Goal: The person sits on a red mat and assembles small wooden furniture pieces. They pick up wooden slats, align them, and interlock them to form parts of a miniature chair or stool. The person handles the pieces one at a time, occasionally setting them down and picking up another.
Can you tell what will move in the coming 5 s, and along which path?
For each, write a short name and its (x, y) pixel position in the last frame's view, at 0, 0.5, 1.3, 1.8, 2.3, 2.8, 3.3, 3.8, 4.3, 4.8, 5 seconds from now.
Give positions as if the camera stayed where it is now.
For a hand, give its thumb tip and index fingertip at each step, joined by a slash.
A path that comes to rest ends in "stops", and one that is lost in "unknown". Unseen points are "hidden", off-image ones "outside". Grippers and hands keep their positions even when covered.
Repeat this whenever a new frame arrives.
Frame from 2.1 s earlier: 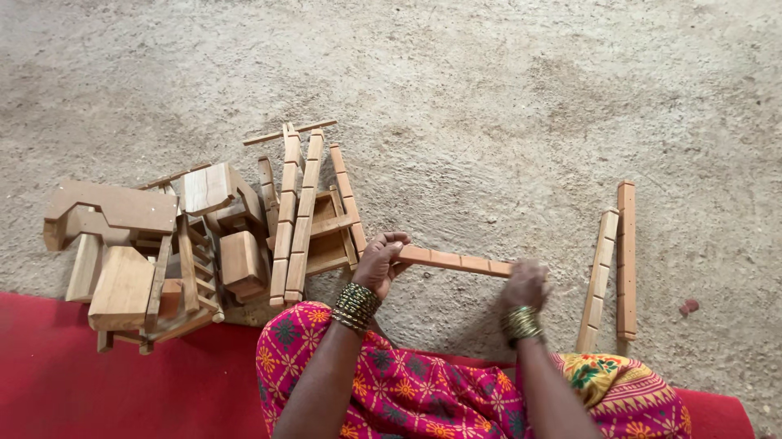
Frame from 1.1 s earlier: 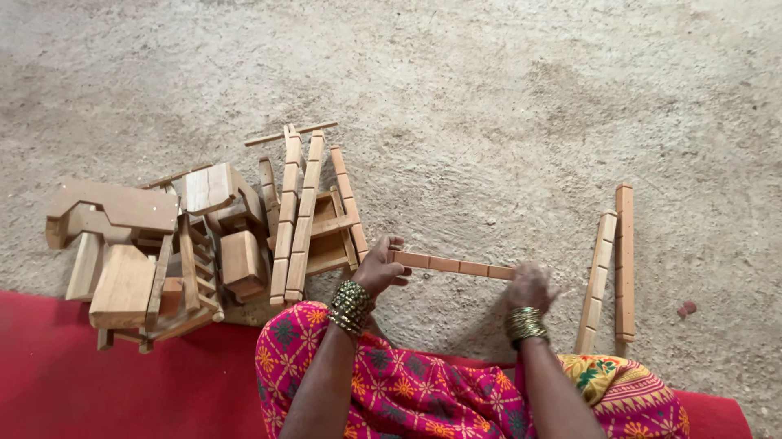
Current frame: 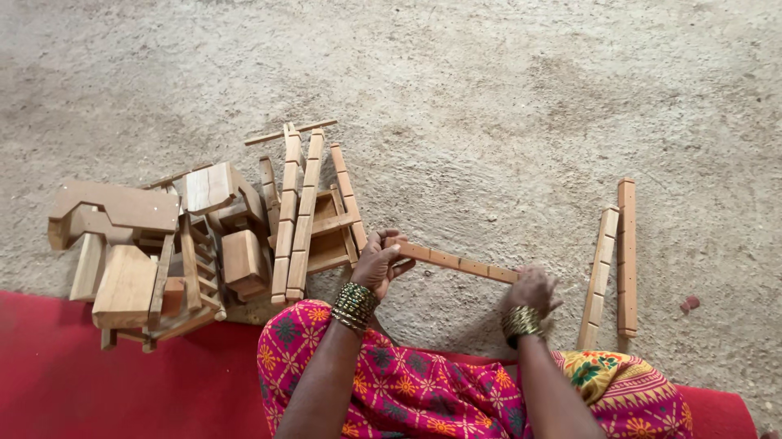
grooved wooden slat: (464, 265) (471, 270) (471, 262) (516, 248) (501, 235) (498, 255) (493, 258) (497, 256) (494, 249) (494, 256) (483, 259)
reddish sandpaper piece: (530, 276) (406, 238) (554, 260) (632, 200) (573, 184) (572, 196) (520, 190) (522, 190) (513, 217) hidden hidden
left hand: (400, 248)/(396, 234) (405, 257)/(389, 220) (390, 237)/(394, 234) (440, 267)/(430, 256) (527, 235)/(521, 225) (532, 228)/(516, 219) (535, 214)/(528, 187) (532, 210)/(535, 198) (518, 195)/(519, 169) (527, 215)/(526, 179) (518, 222)/(500, 213)
right hand: (520, 263)/(527, 267) (399, 248)/(397, 237) (583, 258)/(576, 254) (610, 208)/(624, 199) (591, 180)/(576, 178) (573, 196)/(590, 186) (520, 199)/(514, 187) (527, 203)/(531, 181) (513, 215)/(514, 187) (483, 225)/(502, 218) (458, 269)/(467, 259)

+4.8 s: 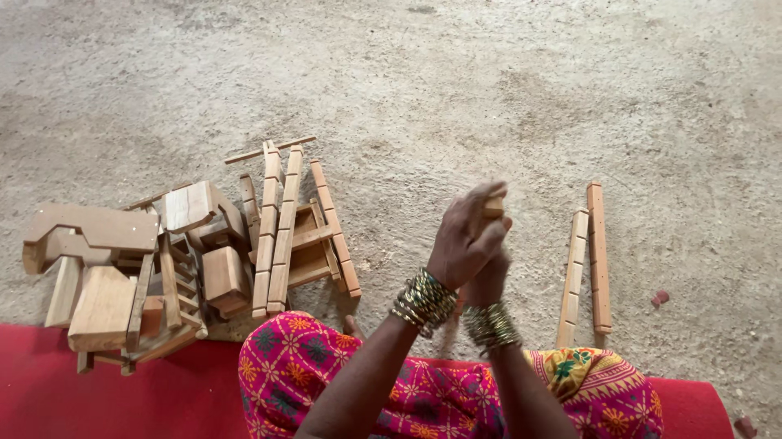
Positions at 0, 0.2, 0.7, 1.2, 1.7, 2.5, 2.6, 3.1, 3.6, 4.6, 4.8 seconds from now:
grooved wooden slat: (474, 262) (465, 266) (413, 204) (417, 192) (426, 208) (429, 232) (429, 232) (481, 255) (475, 265) (476, 264) (461, 257)
reddish sandpaper piece: hidden hidden hidden (447, 314) (441, 311) (449, 299) (452, 297) (489, 267) (517, 224) (505, 209) (480, 238)
left hand: (501, 220)/(499, 187) (495, 228)/(477, 220) (401, 136)/(403, 152) (432, 208)/(435, 222) (436, 248)/(425, 249) (435, 263)/(425, 264) (434, 268)/(425, 270) (449, 301)/(444, 288) (483, 277)/(473, 246) (494, 253)/(490, 239) (460, 238)/(458, 211)
right hand: (463, 233)/(482, 225) (443, 277)/(451, 267) (433, 286)/(443, 286) (466, 277)/(439, 283) (440, 290)/(422, 288) (449, 302)/(447, 288) (453, 298)/(448, 288) (491, 260)/(483, 253) (506, 233)/(512, 206) (516, 209)/(497, 200) (481, 234)/(468, 216)

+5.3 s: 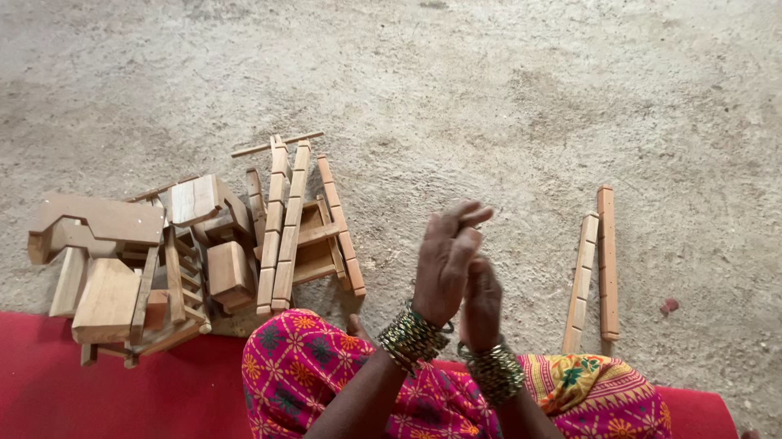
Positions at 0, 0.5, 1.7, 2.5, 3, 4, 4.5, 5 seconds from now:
grooved wooden slat: (462, 280) (454, 291) (464, 293) (517, 239) (518, 297) (393, 224) (442, 306) (436, 292)
reddish sandpaper piece: hidden hidden hidden (491, 260) (601, 249) (457, 311) (475, 288) (452, 292)
left hand: (468, 230)/(477, 203) (474, 247)/(484, 194) (503, 239)/(534, 202) (475, 303)/(464, 300) (433, 353)/(431, 345) (431, 290)/(425, 279) (445, 338)/(439, 326) (420, 317)/(417, 295)
right hand: (483, 263)/(457, 253) (462, 277)/(450, 259) (460, 270)/(464, 250) (527, 246)/(507, 236) (618, 235)/(624, 239) (459, 290)/(468, 285) (468, 296)/(472, 280) (459, 295)/(463, 277)

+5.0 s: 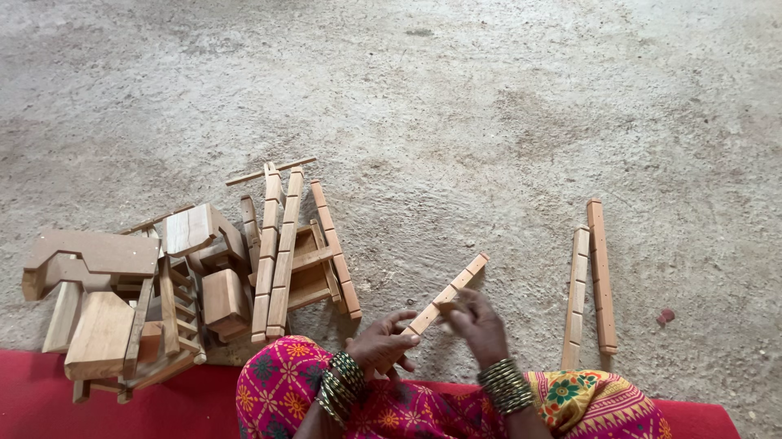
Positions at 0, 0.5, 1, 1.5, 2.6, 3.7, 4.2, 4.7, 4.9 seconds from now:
grooved wooden slat: (434, 311) (437, 307) (441, 309) (447, 305) (439, 298) (449, 301) (443, 299) (425, 293) (423, 292)
reddish sandpaper piece: (450, 310) (427, 325) (430, 327) (425, 315) (499, 276) (383, 311) (451, 289) (489, 288) (445, 287)
left hand: (419, 337)/(416, 314) (416, 325)/(423, 337) (417, 323)/(420, 339) (417, 336)/(409, 312) (393, 313)/(392, 306) (377, 305)/(378, 296) (387, 321)/(387, 295) (363, 301)/(359, 272) (357, 284)/(357, 269)
right hand: (458, 313)/(460, 294) (425, 318)/(425, 310) (429, 337)/(427, 323) (432, 317)/(427, 299) (505, 267)/(506, 264) (394, 309)/(390, 302) (461, 283)/(452, 281) (481, 275)/(486, 282) (450, 278)/(445, 285)

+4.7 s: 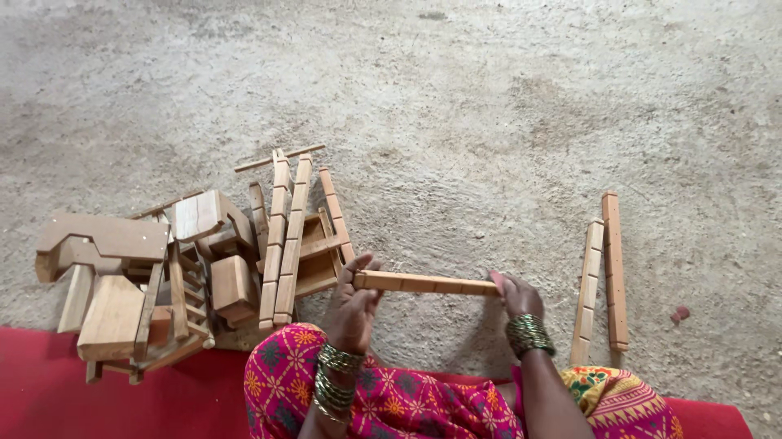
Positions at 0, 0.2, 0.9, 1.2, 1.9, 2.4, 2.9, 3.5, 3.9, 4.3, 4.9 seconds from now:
grooved wooden slat: (433, 284) (430, 283) (432, 287) (446, 282) (485, 262) (498, 273) (498, 263) (436, 271) (442, 290) (497, 252) (463, 317)
reddish sandpaper piece: (497, 280) (453, 278) (491, 280) (474, 247) (487, 222) (498, 235) (501, 231) hidden hidden hidden (549, 266)
left hand: (370, 290)/(366, 261) (365, 273)/(365, 258) (382, 276)/(371, 253) (423, 262)/(421, 240) (499, 252)/(481, 211) (532, 268)/(525, 259) (515, 258)/(510, 237) (420, 245)/(409, 227) (418, 186)/(427, 179) (481, 321)/(480, 332) (389, 320)/(415, 315)
right hand: (489, 266)/(494, 274) (458, 270)/(453, 276) (500, 278)/(506, 268) (499, 252)/(492, 234) (506, 226)/(506, 209) (491, 244)/(503, 216) (522, 224)/(506, 222) (462, 284)/(454, 268) (455, 291)/(434, 288) (500, 258)/(495, 244) (556, 255)/(565, 252)

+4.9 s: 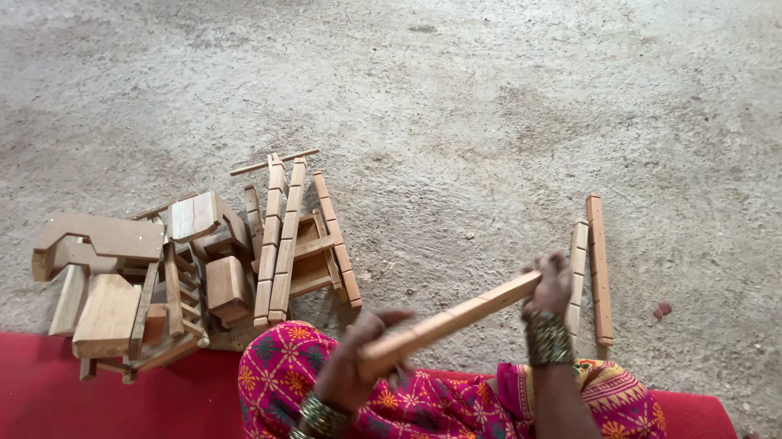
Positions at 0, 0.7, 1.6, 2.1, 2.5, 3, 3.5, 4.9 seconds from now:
grooved wooden slat: (455, 318) (425, 261) (461, 313) (442, 305) (454, 322) (455, 332) (468, 323) (462, 288)
reddish sandpaper piece: (538, 268) (470, 292) (518, 230) (424, 306) (524, 231) (506, 240) (496, 231) hidden
left hand: (382, 319)/(407, 315) (452, 321)/(447, 303) (434, 381)/(428, 364) (421, 360)/(411, 344) (437, 382)/(429, 359) (426, 356)/(457, 365) (453, 360)/(456, 368) (466, 255)/(467, 224)
right hand: (544, 257)/(553, 254) (469, 285)/(473, 282) (533, 230)/(519, 218) (462, 308)/(436, 296) (538, 243)/(529, 222) (544, 234)/(515, 230) (525, 233)/(501, 229) (477, 255)/(473, 232)

